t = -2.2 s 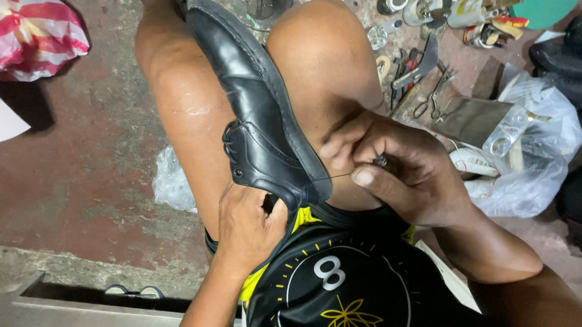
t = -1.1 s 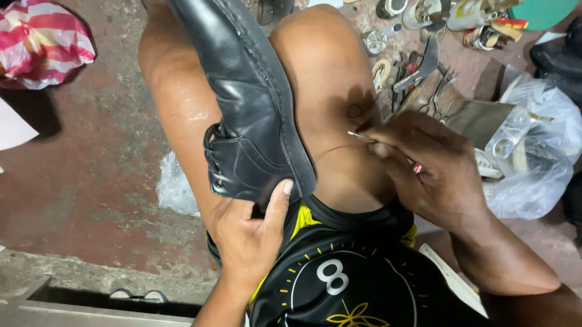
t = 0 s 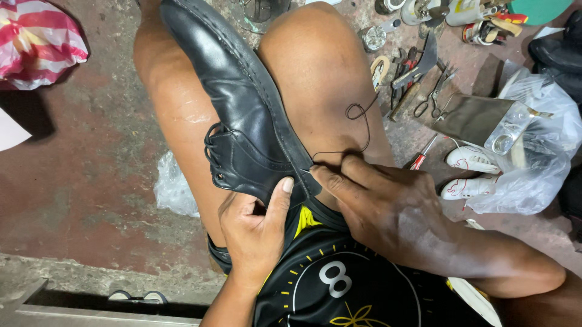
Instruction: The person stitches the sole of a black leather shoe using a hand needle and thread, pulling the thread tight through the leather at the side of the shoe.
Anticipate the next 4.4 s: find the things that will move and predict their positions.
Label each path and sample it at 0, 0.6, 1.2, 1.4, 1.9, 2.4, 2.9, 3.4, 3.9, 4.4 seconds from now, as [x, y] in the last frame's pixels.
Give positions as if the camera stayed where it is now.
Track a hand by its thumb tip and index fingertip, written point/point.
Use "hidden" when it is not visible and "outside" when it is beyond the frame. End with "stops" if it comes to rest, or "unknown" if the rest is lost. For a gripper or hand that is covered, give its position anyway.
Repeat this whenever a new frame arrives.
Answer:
black leather lace-up shoe: [247, 109] [249, 108] [250, 108] [246, 105] [246, 106] [289, 121] [304, 108] [280, 116] [304, 125] [309, 127]
stitching awl with brass-coloured handle: [318, 175] [312, 171] [309, 170] [308, 169] [306, 168] [384, 165] [397, 155] [375, 163] [397, 159] [403, 163]
black stitching thread: [364, 127] [364, 127] [364, 127] [364, 127] [364, 127] [186, 248] [252, 253] [281, 242] [298, 275] [309, 277]
left hand: [287, 180]/[280, 185] [292, 180]/[276, 205] [286, 176]/[273, 202] [283, 175]/[277, 193] [288, 180]/[281, 183] [183, 245]/[164, 230] [260, 245]/[255, 245] [287, 247]/[289, 243] [299, 287]/[306, 268] [304, 291]/[309, 270]
right hand: [339, 196]/[319, 168] [339, 196]/[318, 166] [318, 185]/[317, 177] [308, 181]/[309, 169] [311, 173]/[320, 164] [362, 173]/[368, 161] [369, 164]/[387, 156] [358, 170]/[364, 166] [372, 175]/[389, 161] [370, 178]/[389, 163]

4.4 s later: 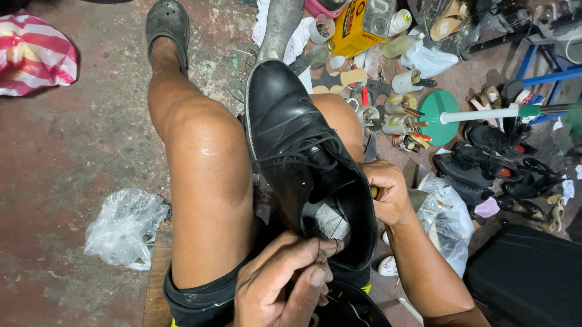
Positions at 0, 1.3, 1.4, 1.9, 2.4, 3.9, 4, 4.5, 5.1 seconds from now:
black leather lace-up shoe: [307, 159] [280, 158] [274, 155] [268, 149] [267, 151] [266, 152] [269, 155] [268, 151] [288, 166]
stitching awl with brass-coloured handle: [374, 192] [342, 204] [322, 205] [310, 200] [350, 188] [310, 206] [310, 210] [312, 208] [361, 202]
black stitching thread: [329, 241] [279, 224] [350, 161] [345, 157] [330, 189] [349, 163] [347, 163] [347, 163] [350, 168]
left hand: [318, 261]/[324, 242] [278, 233]/[279, 221] [276, 227]/[275, 220] [276, 209]/[270, 215] [262, 219]/[268, 210] [265, 224]/[274, 213] [265, 221]/[274, 211] [275, 206]/[270, 207] [315, 250]/[315, 217]
right hand: [352, 199]/[362, 194] [330, 209]/[332, 204] [329, 213]/[329, 204] [324, 212]/[327, 199] [349, 196]/[351, 186] [326, 215]/[324, 209] [328, 212]/[322, 207] [324, 212]/[314, 205] [344, 213]/[339, 210]

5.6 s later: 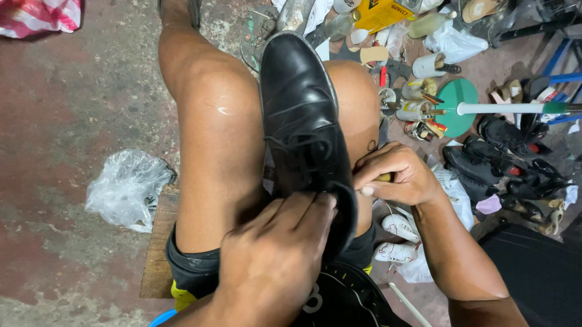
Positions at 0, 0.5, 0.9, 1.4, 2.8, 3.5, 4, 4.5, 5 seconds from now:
black leather lace-up shoe: [306, 141] [294, 130] [293, 128] [292, 129] [320, 149] [329, 143] [324, 125] [312, 128] [286, 128]
stitching awl with brass-coloured handle: [382, 177] [363, 187] [345, 188] [344, 188] [380, 186] [386, 183] [380, 178] [369, 181] [337, 185]
black stitching thread: [372, 147] [369, 145] [370, 144] [369, 143] [283, 217] [275, 204] [394, 139] [400, 136] [368, 140]
left hand: [317, 224]/[325, 200] [300, 198]/[293, 194] [292, 196]/[291, 178] [293, 196]/[294, 185] [270, 222]/[255, 210] [235, 203]/[231, 197] [324, 219]/[323, 200] [289, 217]/[298, 225] [282, 199]/[277, 208]
right hand: [363, 192]/[359, 188] [348, 191]/[340, 187] [349, 194]/[338, 187] [347, 194]/[336, 187] [363, 201]/[371, 192] [361, 192]/[364, 186] [359, 184]/[361, 181] [352, 187]/[354, 182] [341, 187]/[349, 184]

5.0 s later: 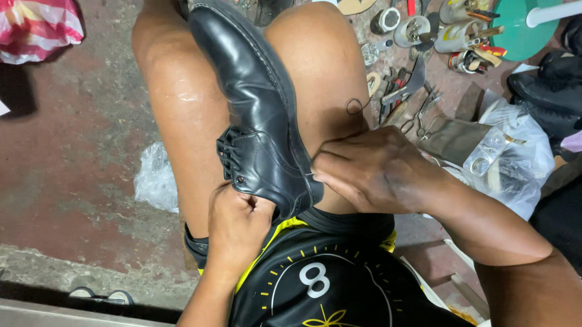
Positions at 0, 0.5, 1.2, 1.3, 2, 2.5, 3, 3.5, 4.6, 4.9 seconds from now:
stitching awl with brass-coloured handle: [315, 174] [313, 174] [349, 161] [354, 153] [357, 184] [368, 198] [305, 201] [373, 177] [326, 191] [326, 183]
black stitching thread: [356, 109] [356, 110] [336, 150] [340, 147] [355, 143] [344, 203] [350, 148] [335, 156] [219, 212] [190, 192]
left hand: [269, 191]/[266, 201] [271, 192]/[271, 194] [276, 193]/[273, 197] [275, 193]/[271, 194] [314, 195]/[314, 188] [292, 224]/[288, 196] [323, 222]/[281, 157] [321, 212]/[263, 147] [175, 212]/[169, 241] [237, 210]/[233, 199]
right hand: [320, 175]/[329, 171] [325, 178]/[324, 172] [339, 174]/[373, 150] [352, 157]/[392, 132] [339, 207]/[361, 183] [353, 216]/[357, 205] [320, 204]/[325, 194] [384, 177]/[372, 155] [285, 217]/[302, 166] [290, 219]/[307, 158]

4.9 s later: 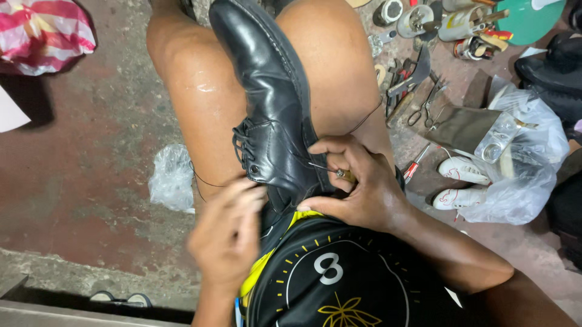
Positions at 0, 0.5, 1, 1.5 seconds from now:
stitching awl with brass-coloured handle: [339, 174] [369, 181] [354, 182] [358, 167]
black stitching thread: [209, 183] [354, 134] [374, 130] [377, 122]
left hand: [253, 200]/[249, 190] [285, 192]/[272, 209] [277, 193]/[275, 195] [293, 194]/[289, 189]
right hand: [304, 209]/[319, 150] [354, 215]/[351, 138] [344, 189]/[351, 180] [343, 176]/[348, 185]

